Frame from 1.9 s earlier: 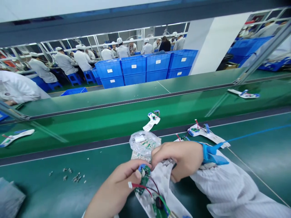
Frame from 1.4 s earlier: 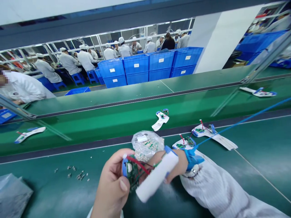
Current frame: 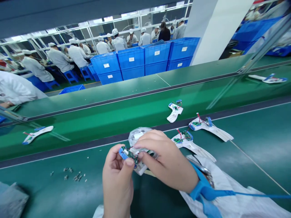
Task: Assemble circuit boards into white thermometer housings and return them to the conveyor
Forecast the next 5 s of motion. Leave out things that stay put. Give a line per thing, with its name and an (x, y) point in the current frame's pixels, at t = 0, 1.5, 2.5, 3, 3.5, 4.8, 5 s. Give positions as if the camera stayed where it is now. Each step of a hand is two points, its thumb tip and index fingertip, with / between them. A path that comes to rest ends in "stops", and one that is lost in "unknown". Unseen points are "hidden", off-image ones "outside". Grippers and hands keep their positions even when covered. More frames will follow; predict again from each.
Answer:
white thermometer housing with circuit board: (139, 160) hidden (147, 172) (174, 104) stops
white thermometer housing with circuit board: (190, 145) (190, 145) (190, 145) (190, 145) (182, 140) (138, 172) (142, 175)
left hand: (132, 154)/(126, 146) (144, 173)/(142, 151) (147, 178)/(143, 161) (144, 163)/(135, 144) (149, 169)/(148, 159) (121, 162)/(127, 150) (124, 161)/(131, 149)
right hand: (141, 151)/(135, 152) (148, 165)/(156, 181) (153, 171)/(165, 179) (169, 108)/(170, 103) (190, 149)/(188, 145) (160, 144)/(153, 144) (153, 151)/(142, 149)

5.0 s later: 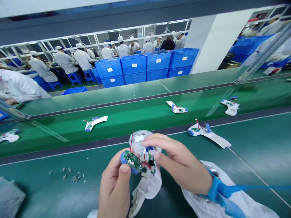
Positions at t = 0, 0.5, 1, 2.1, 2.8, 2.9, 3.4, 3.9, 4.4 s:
white thermometer housing with circuit board: (145, 170) (146, 167) (151, 176) (154, 180) (162, 155) (159, 152) (167, 106) (173, 102) (173, 102)
white thermometer housing with circuit board: (95, 122) (95, 122) (95, 122) (95, 122) (95, 122) (95, 122) (95, 122) (135, 114) (152, 159)
left hand: (127, 159)/(133, 149) (128, 152)/(129, 143) (141, 164)/(143, 149) (151, 176)/(143, 160) (168, 200)/(169, 177) (163, 191)/(163, 168) (150, 179)/(151, 163) (146, 172)/(147, 161) (110, 148)/(119, 147)
right hand: (154, 151)/(143, 148) (151, 145)/(150, 158) (147, 164)/(166, 176) (158, 171)/(174, 173) (171, 131)/(168, 138) (167, 128)/(164, 135) (163, 109)/(163, 109) (137, 116)/(137, 113) (152, 164)/(141, 154)

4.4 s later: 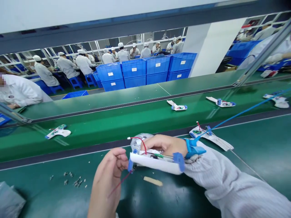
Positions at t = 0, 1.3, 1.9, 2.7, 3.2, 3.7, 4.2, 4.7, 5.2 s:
white thermometer housing with circuit board: (156, 161) (135, 150) (144, 162) (142, 166) (147, 169) (149, 175) (141, 169) (139, 166) (169, 108)
left hand: (114, 150)/(122, 149) (121, 165)/(120, 155) (137, 165)/(130, 162) (120, 157)/(126, 155) (134, 161)/(133, 150) (140, 164)/(141, 152) (136, 165)/(125, 151) (135, 168)/(128, 149) (145, 175)/(141, 155)
right hand: (156, 167)/(144, 157) (144, 147)/(144, 132) (139, 161)/(142, 168) (133, 156)/(133, 163) (141, 158)/(150, 170) (147, 163)/(160, 172) (139, 160)/(139, 171) (140, 154)/(137, 163) (135, 118)/(136, 116)

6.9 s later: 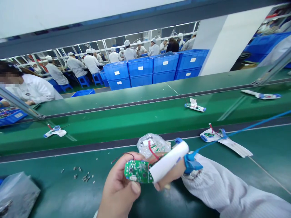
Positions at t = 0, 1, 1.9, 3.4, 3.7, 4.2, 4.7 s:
white thermometer housing with circuit board: (157, 167) (172, 187) (152, 154) (166, 159) (166, 158) (164, 165) (150, 158)
left hand: (140, 182)/(141, 160) (161, 189)/(172, 179) (157, 164)/(153, 159) (149, 163)/(148, 150) (151, 165)/(152, 149) (157, 175)/(152, 159) (143, 166)/(134, 150)

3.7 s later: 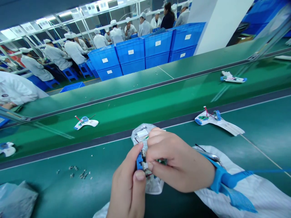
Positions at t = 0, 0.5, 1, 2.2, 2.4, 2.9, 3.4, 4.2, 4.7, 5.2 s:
white thermometer housing with circuit board: (149, 171) (150, 176) (137, 163) (115, 168) (121, 173) (134, 191) (150, 213) outside outside outside
white thermometer housing with circuit board: (86, 123) (86, 123) (86, 123) (86, 123) (97, 124) (168, 130) (203, 144) (196, 142) stops
left hand: (141, 165)/(143, 145) (149, 171)/(144, 154) (136, 161)/(125, 147) (114, 166)/(103, 153) (125, 179)/(115, 158) unknown
right hand: (150, 158)/(159, 173) (153, 166)/(167, 180) (141, 153)/(140, 167) (123, 117)/(124, 114) (118, 120)/(119, 116) (186, 135)/(182, 121) (217, 156)/(212, 143) (148, 194)/(142, 178) (75, 192)/(79, 190) (63, 177)/(65, 172)

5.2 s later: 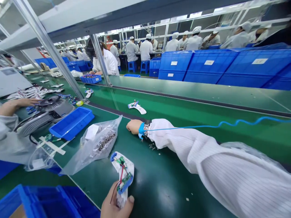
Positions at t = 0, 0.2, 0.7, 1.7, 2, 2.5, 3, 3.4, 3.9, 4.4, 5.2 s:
white thermometer housing with circuit board: (124, 173) (121, 168) (190, 172) outside outside outside outside (245, 177) outside outside outside
left hand: (129, 192)/(122, 182) (130, 180)/(125, 175) outside/(203, 188) unknown
right hand: (128, 133)/(128, 130) (128, 135)/(128, 132) (219, 198)/(211, 187) unknown

